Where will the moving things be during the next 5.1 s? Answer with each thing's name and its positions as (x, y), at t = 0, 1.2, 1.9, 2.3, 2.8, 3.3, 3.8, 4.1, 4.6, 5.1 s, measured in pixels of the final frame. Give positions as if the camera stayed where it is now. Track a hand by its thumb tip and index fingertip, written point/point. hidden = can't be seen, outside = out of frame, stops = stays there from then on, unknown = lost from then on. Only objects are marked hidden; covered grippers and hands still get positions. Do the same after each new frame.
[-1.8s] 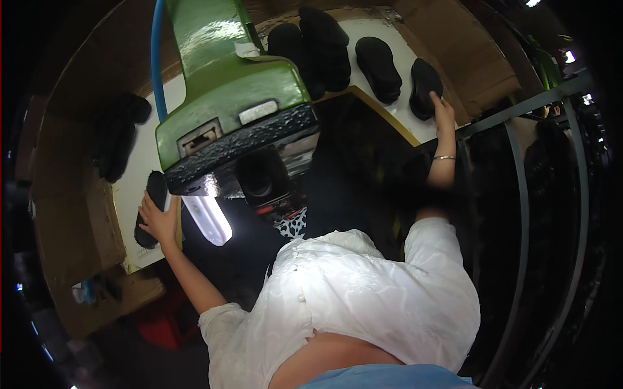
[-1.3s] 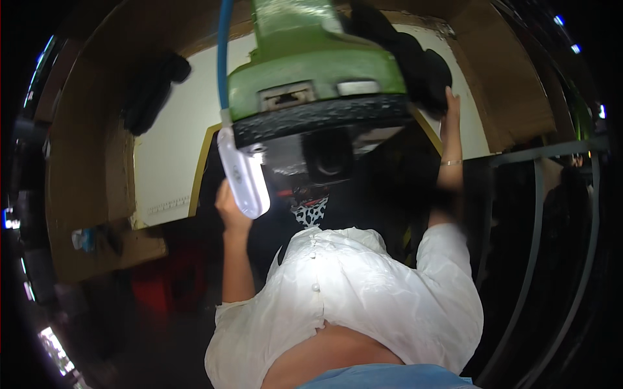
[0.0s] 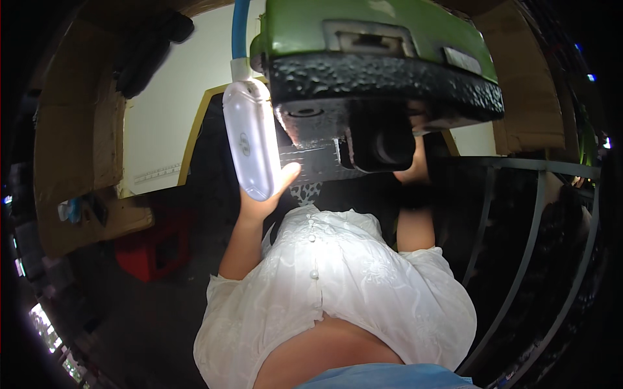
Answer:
black shoe sole: (326, 160) (322, 157) (362, 194) (510, 112) hidden hidden hidden (461, 120) (485, 112) (485, 112)
black shoe sole: hidden hidden hidden hidden hidden (129, 68) (119, 122) (136, 132) (301, 198) (337, 182)
black shoe sole: hidden hidden hidden hidden hidden hidden (156, 110) (169, 116) (160, 117) (160, 117)
left hand: (290, 170)/(282, 147) (290, 172)/(278, 149) (352, 211)/(347, 187) (268, 138)/(265, 134) (195, 22)/(174, 10) (188, 43)/(172, 27) (180, 143)/(171, 117) (171, 154)/(161, 140) (314, 190)/(304, 165) (332, 170)/(328, 153)
right hand: (378, 153)/(380, 128) (372, 167)/(371, 146) (323, 181)/(322, 140) (498, 127)/(509, 125) (459, 137)/(470, 132) (462, 143)/(473, 138) (458, 129)/(471, 124) (457, 122)/(469, 116) (315, 187)/(316, 161) (340, 207)/(338, 185)

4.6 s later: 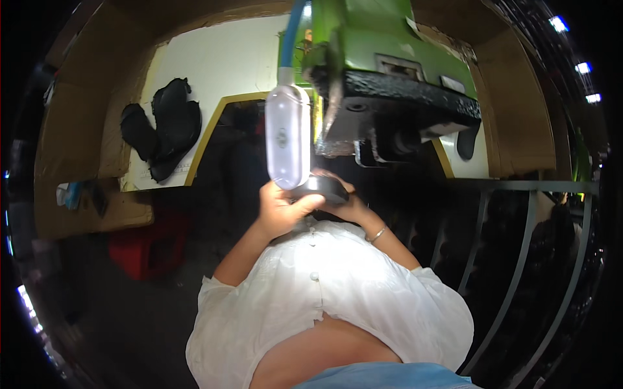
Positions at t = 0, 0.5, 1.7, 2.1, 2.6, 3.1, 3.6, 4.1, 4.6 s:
black shoe sole: (321, 190) (345, 186) (341, 168) (391, 167) (314, 167) (425, 148) (486, 150) stops
black shoe sole: (175, 117) (175, 117) (175, 117) (175, 117) (175, 117) (175, 117) (178, 109) (344, 185) (345, 192)
left hand: (321, 197)/(314, 174) (337, 182)/(334, 167) (341, 176)/(334, 153) (331, 173)/(326, 153) (267, 183)/(263, 170) (290, 161)/(286, 152) (192, 132)/(184, 113) (347, 189)/(345, 173) (339, 184)/(341, 174)
right hand: (318, 199)/(320, 175) (340, 220)/(339, 199) (339, 195)/(341, 167) (402, 163)/(405, 145) (324, 179)/(333, 135) (427, 145)/(445, 133) (462, 159)/(471, 157) (320, 213)/(319, 192) (361, 217)/(363, 204)

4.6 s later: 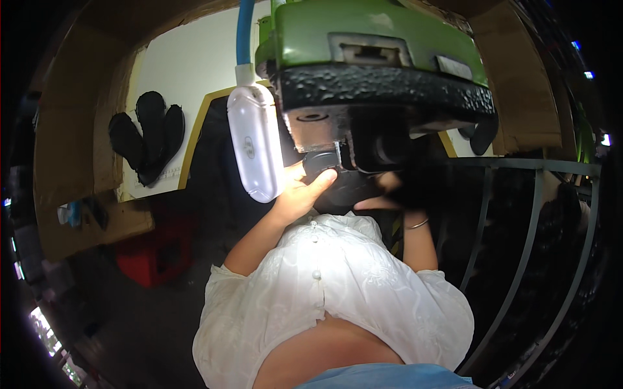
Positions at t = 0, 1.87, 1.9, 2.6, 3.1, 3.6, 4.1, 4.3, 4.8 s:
black shoe sole: (341, 183) (310, 158) (308, 158) (434, 130) (484, 123) (483, 135) stops
black shoe sole: (170, 136) (170, 136) (170, 136) (170, 136) (162, 131) (139, 149) (317, 164) (316, 173) (332, 177)
left hand: (334, 174)/(336, 163) (267, 184)/(261, 166) (265, 187)/(260, 169) (331, 191)/(329, 177) (183, 126)/(152, 122) (166, 136)/(160, 128) (302, 159)/(286, 138) (298, 166)/(283, 146) (337, 174)/(333, 158)
right hand: (361, 205)/(363, 190) (338, 164)/(345, 130) (331, 165)/(340, 125) (435, 117)/(452, 111) (453, 129)/(463, 121) (423, 123)/(427, 114) (333, 167)/(334, 160) (330, 194)/(329, 187) (316, 208)/(312, 188)

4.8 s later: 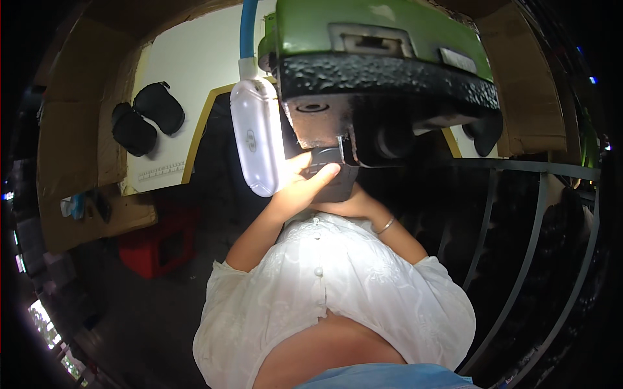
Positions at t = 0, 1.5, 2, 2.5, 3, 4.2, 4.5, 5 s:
black shoe sole: (331, 175) (356, 167) (305, 160) (341, 182) (478, 109) hidden hidden hidden
black shoe sole: (160, 107) (160, 107) (160, 107) (160, 107) (166, 112) (333, 162) (312, 161) (320, 157)
left hand: (338, 173)/(334, 156) (327, 169)/(322, 154) (258, 170)/(249, 154) (331, 192)/(322, 182) (194, 136)/(177, 132) (323, 171)/(319, 151) (273, 173)/(267, 152) (332, 163)/(325, 146)
right hand: (317, 206)/(314, 186) (389, 173)/(387, 161) (343, 161)/(343, 139) (338, 155)/(346, 127) (484, 137)/(487, 133) (388, 177)/(386, 157) (346, 176)/(346, 146) (324, 170)/(324, 134)

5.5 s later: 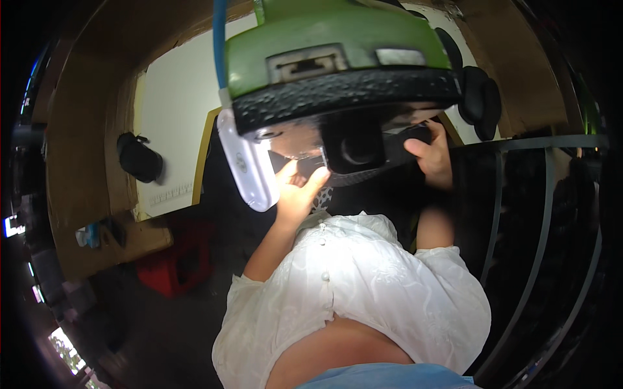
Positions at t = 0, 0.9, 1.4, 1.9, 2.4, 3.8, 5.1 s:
black shoe sole: (380, 158) (360, 201) (452, 53) hidden hidden hidden hidden
black shoe sole: (140, 159) (140, 159) (140, 159) (138, 162) (334, 175) (307, 178) (306, 175)
left hand: (328, 170)/(318, 151) (351, 209)/(338, 205) (274, 167)/(266, 158) (165, 173)/(151, 164) (343, 182)/(334, 162) (330, 185)/(324, 166) (325, 195)/(322, 181)
right hand: (406, 143)/(405, 132) (325, 186)/(320, 138) (443, 73)/(449, 61) (421, 111)/(423, 97) (319, 204)/(317, 187) (321, 174)/(316, 156) (319, 174)/(320, 134)

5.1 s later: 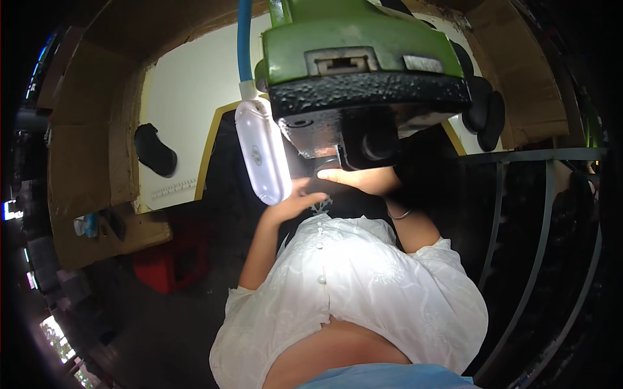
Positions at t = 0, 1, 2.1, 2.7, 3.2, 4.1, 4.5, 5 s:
black shoe sole: (156, 151) (183, 158) (373, 183) (365, 163) (331, 169) (314, 164) (332, 188) (505, 99)
left hand: (328, 197)/(325, 183) (215, 177)/(208, 170) (335, 172)/(330, 168) (256, 164)/(249, 151) (347, 175)/(340, 160) (284, 190)/(268, 166) (335, 205)/(328, 185) (191, 177)/(165, 190)
right hand: (325, 176)/(328, 136) (469, 125)/(472, 121) (349, 215)/(347, 201) (342, 167)/(343, 143) (328, 175)/(337, 144) (340, 171)/(344, 144) (323, 182)/(329, 135) (485, 118)/(496, 112)

